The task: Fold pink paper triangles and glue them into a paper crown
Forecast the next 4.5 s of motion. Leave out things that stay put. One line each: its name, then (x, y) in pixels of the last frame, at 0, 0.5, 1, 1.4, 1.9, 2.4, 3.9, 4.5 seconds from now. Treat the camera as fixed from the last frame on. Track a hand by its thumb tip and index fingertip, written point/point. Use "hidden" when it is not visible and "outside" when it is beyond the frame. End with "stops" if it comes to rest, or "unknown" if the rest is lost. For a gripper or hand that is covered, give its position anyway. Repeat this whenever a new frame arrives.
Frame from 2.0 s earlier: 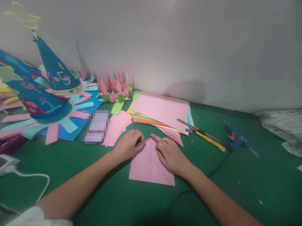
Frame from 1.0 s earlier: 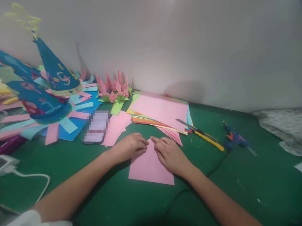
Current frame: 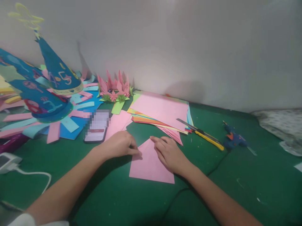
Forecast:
folded pink paper sheet: (151, 162) (151, 162) (152, 161) (161, 163) (155, 148) (152, 150) (149, 149) (149, 149)
left hand: (142, 154)/(135, 155) (144, 148)/(144, 148) (141, 157)/(135, 157) (147, 166)/(146, 168) (148, 151)/(146, 152) (155, 166)/(153, 154) (156, 157)/(154, 145) (157, 158)/(155, 145)
right hand: (157, 149)/(153, 148) (157, 149)/(152, 147) (157, 148)/(154, 148) (154, 152)/(149, 146) (151, 163)/(139, 160) (155, 158)/(158, 149) (162, 143)/(161, 132) (167, 141)/(172, 127)

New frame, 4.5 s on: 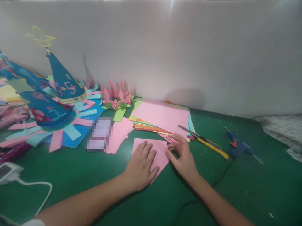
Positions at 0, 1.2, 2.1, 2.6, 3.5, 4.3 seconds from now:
left hand: (159, 167)/(156, 154) (161, 167)/(152, 144) (158, 167)/(153, 144) (157, 167)/(152, 144) (157, 167)/(152, 144) (156, 167)/(153, 147)
right hand: (169, 149)/(173, 134) (163, 151)/(158, 150) (158, 161)/(152, 157) stops

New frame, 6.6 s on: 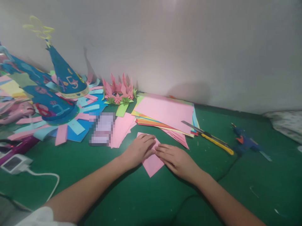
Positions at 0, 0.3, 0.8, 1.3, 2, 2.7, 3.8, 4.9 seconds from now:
left hand: (156, 150)/(157, 143) (155, 150)/(157, 145) (155, 150)/(156, 145) (154, 150)/(156, 145) (156, 151)/(157, 148) (150, 143)/(146, 131) (149, 144)/(145, 132) (146, 136)/(145, 134)
right hand: (162, 158)/(153, 153) (165, 150)/(159, 148) (171, 151)/(164, 153) (174, 155)/(171, 160) (165, 155)/(156, 148) (160, 152)/(156, 152) (155, 156)/(151, 146) (154, 156)/(151, 148)

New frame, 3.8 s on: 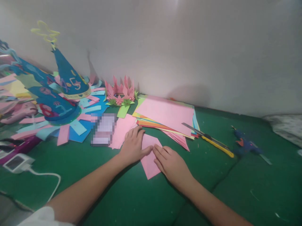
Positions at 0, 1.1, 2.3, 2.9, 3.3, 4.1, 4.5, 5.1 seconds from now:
folded pink paper sheet: (151, 156) (151, 157) (156, 158) stops
left hand: (150, 146)/(146, 134) (147, 137)/(146, 135) (155, 155)/(155, 156) (156, 154)/(155, 158) (157, 157)/(156, 158) (154, 160)/(156, 157) (154, 158)/(156, 157) (153, 152)/(154, 155)
right hand: (155, 158)/(152, 148) (155, 158)/(152, 149) (160, 155)/(155, 150) (162, 155)/(155, 150) (162, 156)/(155, 150) stops

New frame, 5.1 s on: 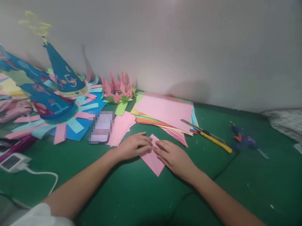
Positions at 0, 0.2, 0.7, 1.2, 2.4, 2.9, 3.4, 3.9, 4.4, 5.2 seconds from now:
left hand: (151, 149)/(152, 152) (151, 145)/(154, 143) (148, 144)/(151, 142) (145, 150)/(143, 151) (150, 144)/(149, 145) (153, 145)/(150, 151) (153, 148)/(153, 150) (155, 149)/(158, 148) (154, 148)/(158, 147) (153, 147)/(157, 146)
right hand: (159, 154)/(152, 149) (159, 154)/(152, 149) (159, 155)/(152, 149) (158, 155)/(152, 149) (155, 157)/(154, 138) (160, 148)/(157, 140) (166, 143)/(163, 135) (165, 146)/(162, 140) (165, 147)/(164, 144) (167, 145)/(161, 143)

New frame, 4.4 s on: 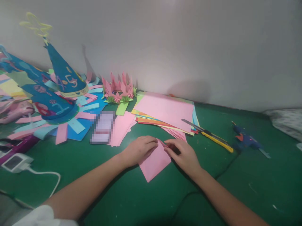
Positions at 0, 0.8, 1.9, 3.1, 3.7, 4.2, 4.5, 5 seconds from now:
right hand: (166, 147)/(165, 144) (168, 145)/(162, 143) (166, 150)/(160, 148) (166, 150)/(160, 148) (167, 151)/(162, 149) (168, 151)/(161, 149) (167, 151)/(161, 149) (169, 151)/(165, 153)

